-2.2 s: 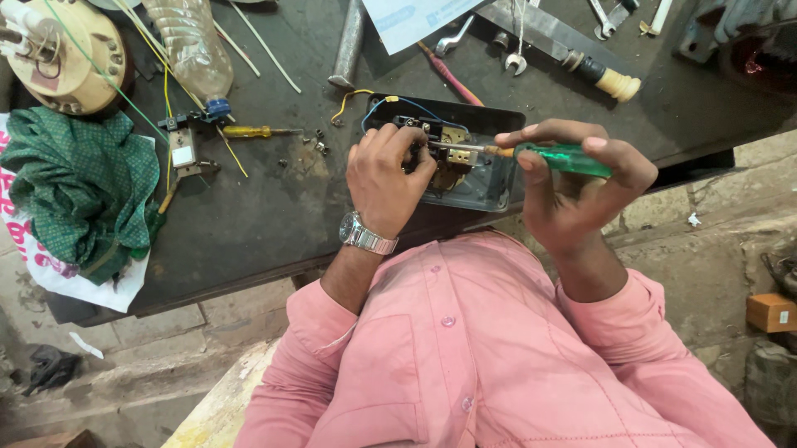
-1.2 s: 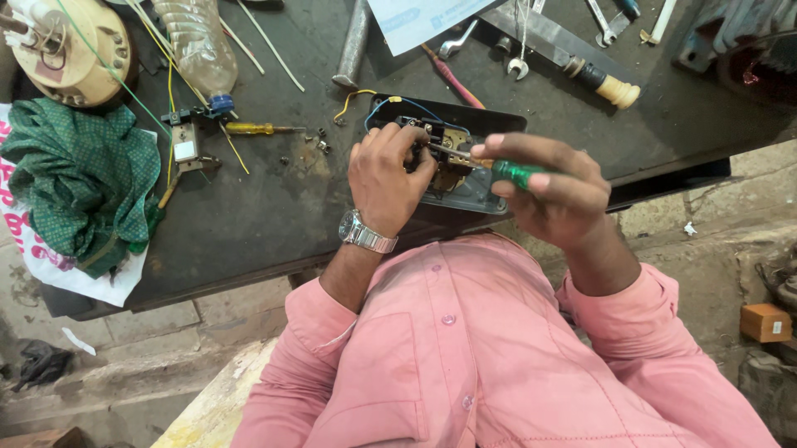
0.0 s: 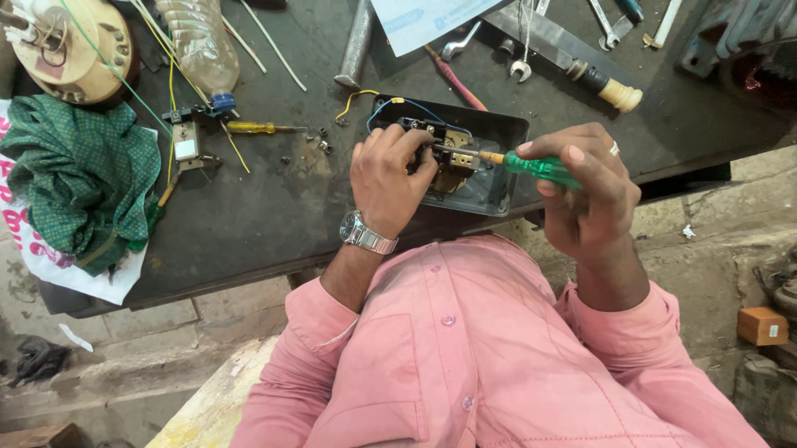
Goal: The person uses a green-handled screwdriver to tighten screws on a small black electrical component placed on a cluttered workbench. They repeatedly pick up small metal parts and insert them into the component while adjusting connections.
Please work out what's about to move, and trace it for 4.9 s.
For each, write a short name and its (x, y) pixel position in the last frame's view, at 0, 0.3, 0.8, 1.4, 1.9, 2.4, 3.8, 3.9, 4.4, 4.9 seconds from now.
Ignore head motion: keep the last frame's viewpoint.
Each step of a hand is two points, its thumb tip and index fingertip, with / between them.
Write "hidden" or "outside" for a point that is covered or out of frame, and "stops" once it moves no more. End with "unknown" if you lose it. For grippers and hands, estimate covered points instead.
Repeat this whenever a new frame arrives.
right hand: (538, 175)/(567, 148) (538, 180)/(561, 154) (521, 193)/(553, 164) (533, 200)/(563, 181) (565, 188)/(569, 157) (562, 182)/(563, 159) (554, 161)/(559, 135) (563, 156)/(560, 128) (559, 169)/(557, 154) (559, 179)/(556, 154)

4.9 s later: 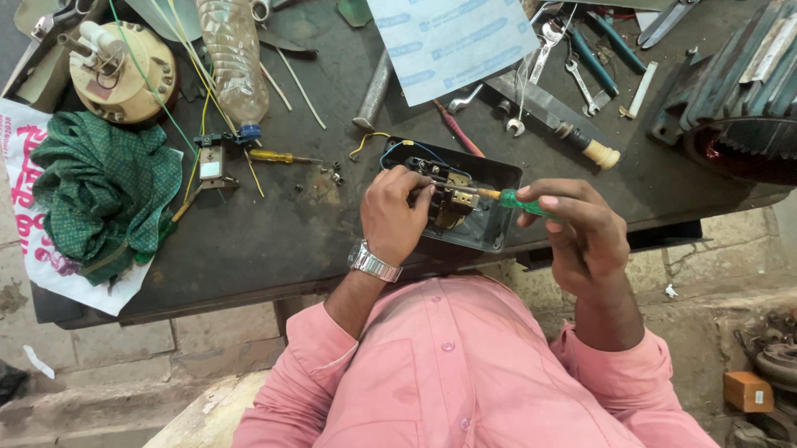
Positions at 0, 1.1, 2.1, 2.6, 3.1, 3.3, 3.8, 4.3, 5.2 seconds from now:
green-handled screwdriver: (502, 197) (508, 187) (529, 181) (518, 190) (511, 185) (519, 185) (509, 185) (507, 182) (514, 175)
right hand: (551, 217)/(549, 196) (550, 203)/(551, 176) (562, 197)/(544, 163) (567, 220)/(539, 184) (579, 209)/(541, 182) (532, 188)/(532, 179) (551, 205)/(536, 179) (569, 206)/(527, 172) (522, 180)/(533, 172)

